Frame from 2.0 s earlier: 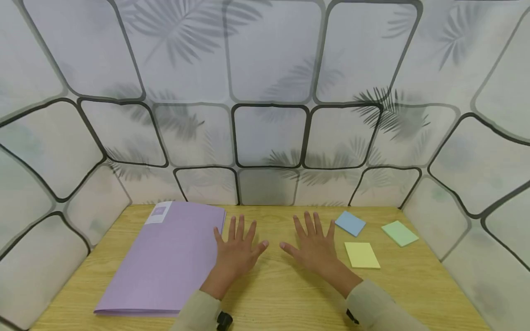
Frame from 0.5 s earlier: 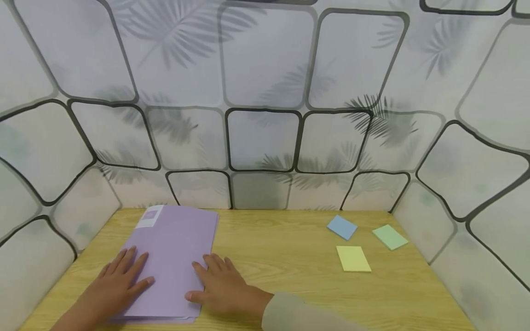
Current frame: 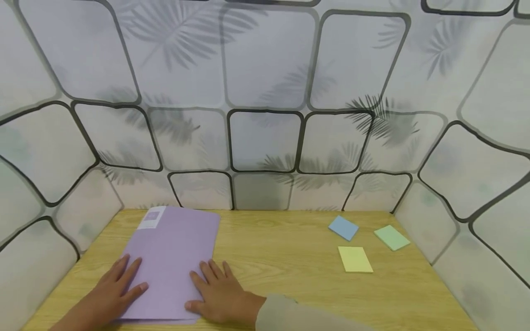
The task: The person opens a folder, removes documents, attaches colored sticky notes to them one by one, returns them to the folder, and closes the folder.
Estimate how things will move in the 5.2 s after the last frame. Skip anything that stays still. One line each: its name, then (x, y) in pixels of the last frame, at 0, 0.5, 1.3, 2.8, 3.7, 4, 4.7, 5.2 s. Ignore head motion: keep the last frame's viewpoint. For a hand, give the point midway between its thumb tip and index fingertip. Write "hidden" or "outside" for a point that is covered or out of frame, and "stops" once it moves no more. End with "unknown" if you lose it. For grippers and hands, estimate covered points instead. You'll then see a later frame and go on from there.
purple folder: (168, 263) (176, 264) (214, 264) (272, 264) (273, 264) (274, 264) (272, 258) (264, 256)
left hand: (144, 271) (157, 274) (190, 280) (253, 280) (272, 301) (270, 302) (264, 297) (248, 294)

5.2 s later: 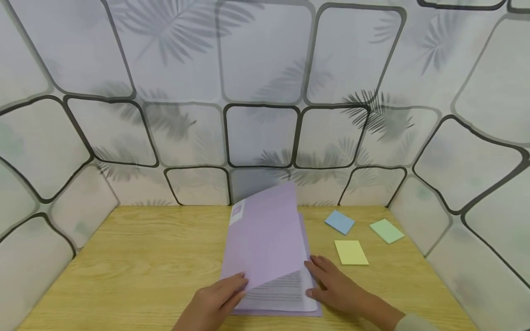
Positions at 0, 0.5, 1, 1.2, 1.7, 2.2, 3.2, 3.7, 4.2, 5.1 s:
purple folder: (262, 250) (241, 248) (220, 250) (216, 251) (212, 254) (215, 256) (212, 265) stops
left hand: (246, 288) (216, 284) (187, 275) (189, 276) (169, 280) (161, 283) (216, 257) (220, 260) (230, 251) (231, 255)

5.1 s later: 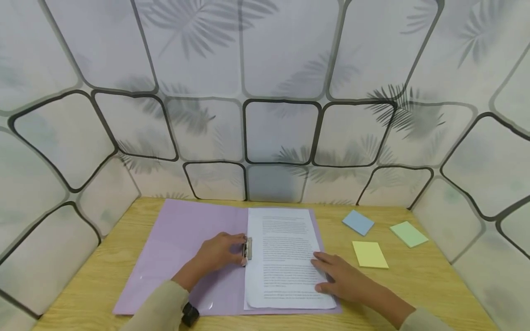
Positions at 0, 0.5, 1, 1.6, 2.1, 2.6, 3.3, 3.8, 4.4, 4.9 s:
left hand: (246, 251) (246, 256) (245, 258) (241, 241) (243, 238) (245, 236) (236, 237) (219, 274) (192, 302) (201, 291)

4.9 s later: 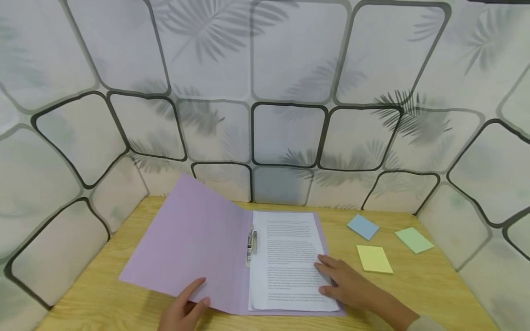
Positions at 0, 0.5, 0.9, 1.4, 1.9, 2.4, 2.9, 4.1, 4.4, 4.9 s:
purple folder: (229, 256) (229, 255) (224, 254) (197, 249) (166, 237) (142, 233) (135, 232) stops
stack of printed documents: (290, 259) (290, 259) (290, 262) (296, 263) (301, 264) stops
left hand: (206, 289) (204, 287) (191, 286) (156, 277) (123, 259) (96, 251) (86, 246) (258, 264) (267, 274) (266, 281)
right hand: (316, 275) (298, 274) (297, 279) unknown

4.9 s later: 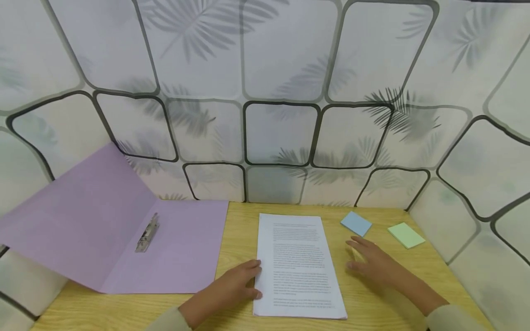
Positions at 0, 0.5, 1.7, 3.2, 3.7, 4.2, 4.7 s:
yellow sticky note pad: (365, 255) (362, 254) (304, 251) (291, 268) (290, 275) (291, 281) (289, 276)
single yellow sticky note: hidden hidden hidden (290, 259) (291, 261) (297, 268) (296, 265)
left hand: (261, 282) (261, 284) (288, 258) (277, 249) (283, 255) (284, 261) (279, 258)
right hand: (345, 252) (361, 253) (315, 239) (301, 262) (297, 257) stops

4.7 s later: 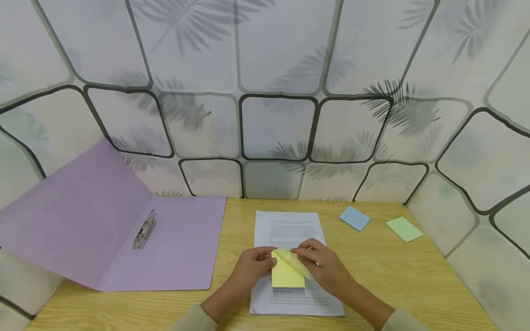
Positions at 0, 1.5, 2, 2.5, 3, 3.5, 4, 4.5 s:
yellow sticky note pad: (287, 272) (248, 275) (193, 312) (172, 318) (167, 316) (163, 311) stops
single yellow sticky note: (294, 261) (306, 242) (307, 243) (307, 244) (308, 245) (306, 245) (294, 248) (291, 248)
left hand: (277, 254) (239, 260) (187, 291) (169, 299) (165, 294) (206, 263) (278, 240) (280, 238)
right hand: (295, 255) (316, 237) (317, 237) (317, 238) (317, 239) (315, 239) (301, 244) (285, 265)

